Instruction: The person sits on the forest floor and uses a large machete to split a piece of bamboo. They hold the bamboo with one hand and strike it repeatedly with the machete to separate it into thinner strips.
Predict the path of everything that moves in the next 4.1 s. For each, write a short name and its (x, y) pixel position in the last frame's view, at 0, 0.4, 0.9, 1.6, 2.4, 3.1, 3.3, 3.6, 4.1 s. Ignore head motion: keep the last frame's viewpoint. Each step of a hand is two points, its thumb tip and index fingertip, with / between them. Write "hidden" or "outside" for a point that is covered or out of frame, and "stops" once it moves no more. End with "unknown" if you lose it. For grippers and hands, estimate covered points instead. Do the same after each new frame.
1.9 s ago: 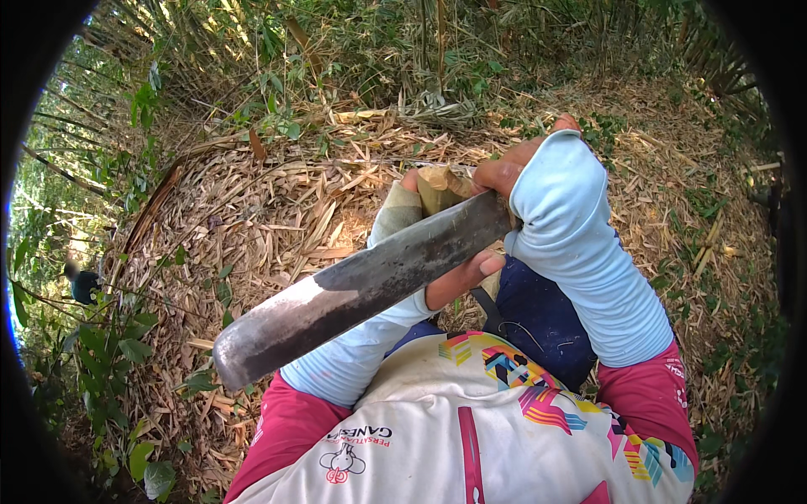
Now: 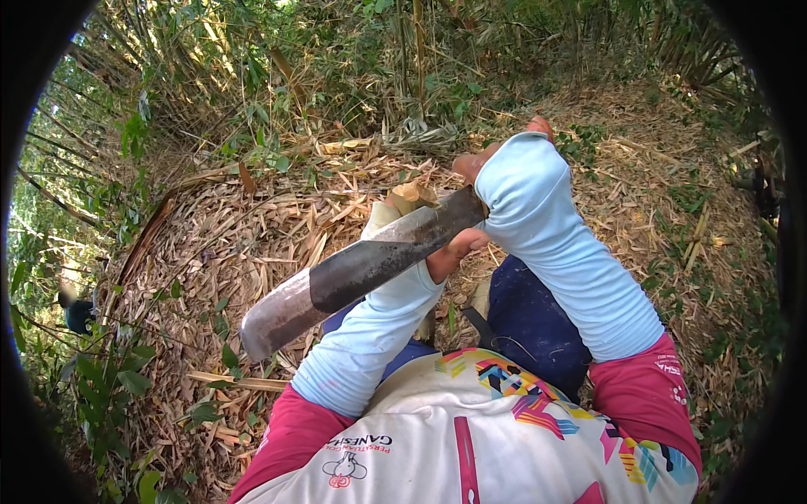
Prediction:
large machete: (388, 252) (385, 236) (373, 217) (370, 242) (379, 256) (389, 233) (389, 227) (386, 222) (388, 207)
bamboo stick: (412, 202) (403, 193) (403, 177) (407, 188) (421, 194) (425, 178) (420, 177) (416, 175) (419, 168)
left hand: (493, 249)/(457, 202) (476, 225)/(434, 200) (471, 212)/(442, 196) (472, 235)/(424, 192) (486, 243)/(462, 207) (467, 217)/(439, 179) (463, 210)/(436, 181) (474, 206)/(447, 191) (480, 208)/(451, 186)
right hand: (479, 191)/(472, 176) (475, 197)/(475, 167) (457, 208)/(454, 162) (452, 210)/(448, 175) (468, 207)/(455, 180) (476, 197)/(470, 167) (482, 188)/(474, 166) (474, 200)/(474, 157) (482, 203)/(476, 155)

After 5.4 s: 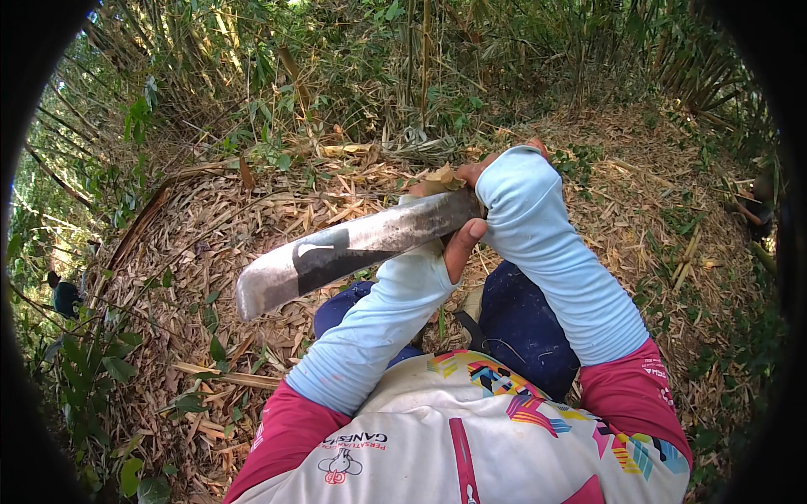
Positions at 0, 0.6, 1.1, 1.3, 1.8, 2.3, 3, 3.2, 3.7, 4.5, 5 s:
large machete: (385, 236) (390, 217) (389, 205) (391, 200) (393, 216) (388, 232) (390, 233) (387, 232) (387, 231) (390, 200) (374, 219)
bamboo stick: (441, 180) (437, 171) (429, 166) (442, 165) (445, 174) (443, 179) (448, 180) (447, 181) (448, 177) (436, 166) (428, 173)
left hand: (487, 229)/(458, 196) (483, 206)/(453, 182) (479, 199)/(443, 174) (487, 202)/(451, 174) (487, 220)/(463, 192) (492, 229)/(462, 182) (503, 228)/(471, 178) (502, 229)/(469, 182) (493, 220)/(459, 187) (489, 200)/(460, 180) (478, 218)/(444, 181)
right hand: (472, 206)/(462, 174) (476, 200)/(476, 175) (478, 194)/(472, 160) (483, 193)/(476, 161) (479, 212)/(474, 166) (473, 208)/(461, 171) (474, 203)/(462, 171) (475, 202)/(466, 176) (477, 202)/(475, 184) (475, 194)/(470, 157) (458, 210)/(445, 174)

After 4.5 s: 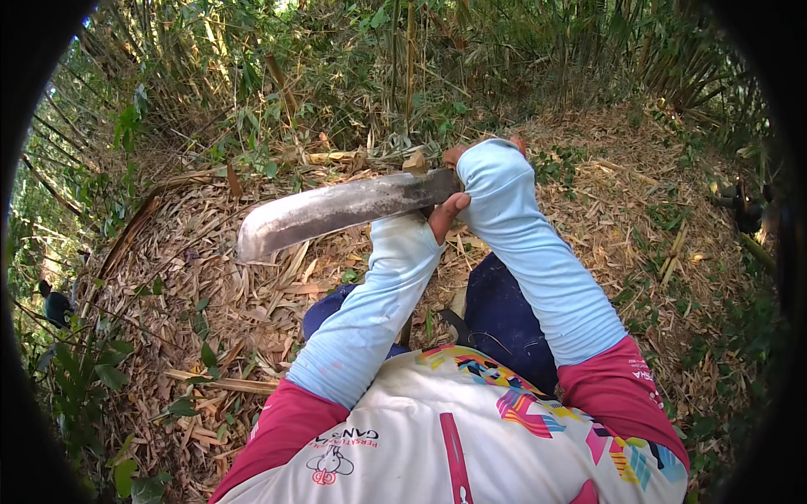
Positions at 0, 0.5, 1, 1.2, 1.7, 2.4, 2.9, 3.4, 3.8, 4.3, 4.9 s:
large machete: (373, 200) (359, 218) (353, 219) (353, 220) (355, 221) (357, 197) (351, 211) (350, 218) (350, 218) (352, 212) (355, 198)
bamboo stick: (416, 165) (408, 172) (412, 174) (413, 173) (414, 174) (404, 160) (405, 168) (407, 172) (408, 172) (407, 167) (400, 162)
left hand: (467, 196)/(440, 178) (457, 213)/(425, 180) (459, 213)/(417, 176) (461, 215)/(419, 175) (462, 209)/(430, 173) (453, 191)/(422, 170) (455, 203)/(421, 173) (458, 209)/(420, 173) (458, 208)/(422, 172) (453, 199)/(421, 171) (442, 187)/(417, 171)
right hand: (455, 192)/(450, 157) (439, 207)/(426, 174) (443, 209)/(436, 176) (444, 209)/(437, 176) (446, 208)/(439, 172) (442, 183)/(435, 154) (442, 210)/(429, 168) (440, 203)/(432, 176) (441, 208)/(432, 171) (440, 200)/(442, 178) (420, 191)/(433, 161)

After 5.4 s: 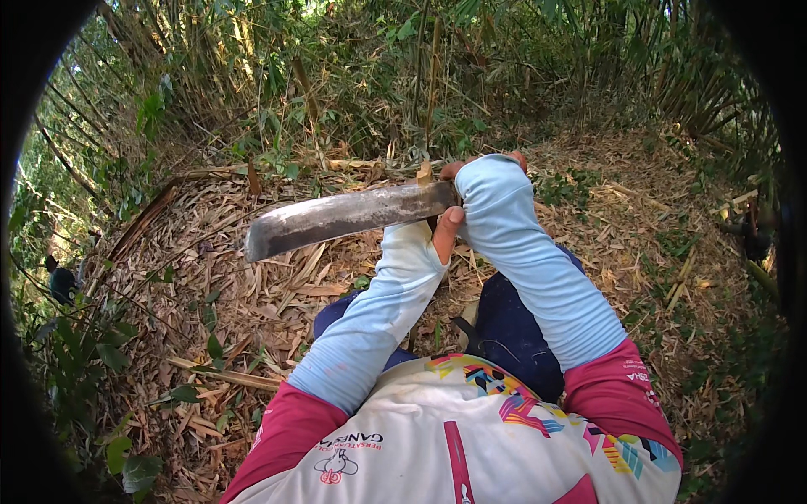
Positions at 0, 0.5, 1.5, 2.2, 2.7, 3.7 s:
large machete: (376, 209) (386, 209) (371, 185) (405, 201) (429, 198) (424, 221)
bamboo stick: (425, 175) (425, 176) (426, 165) (436, 206) (457, 207) (454, 239)
left hand: (458, 209)/(436, 182) (455, 200)/(439, 183) (457, 195)/(442, 173) (462, 204)/(442, 183) (472, 205)/(456, 188) (473, 219)/(477, 212)
right hand: (448, 205)/(450, 176) (449, 201)/(465, 173) (436, 177)/(454, 188) (454, 163)/(473, 156) (492, 172)/(497, 157) (514, 227)/(501, 200)

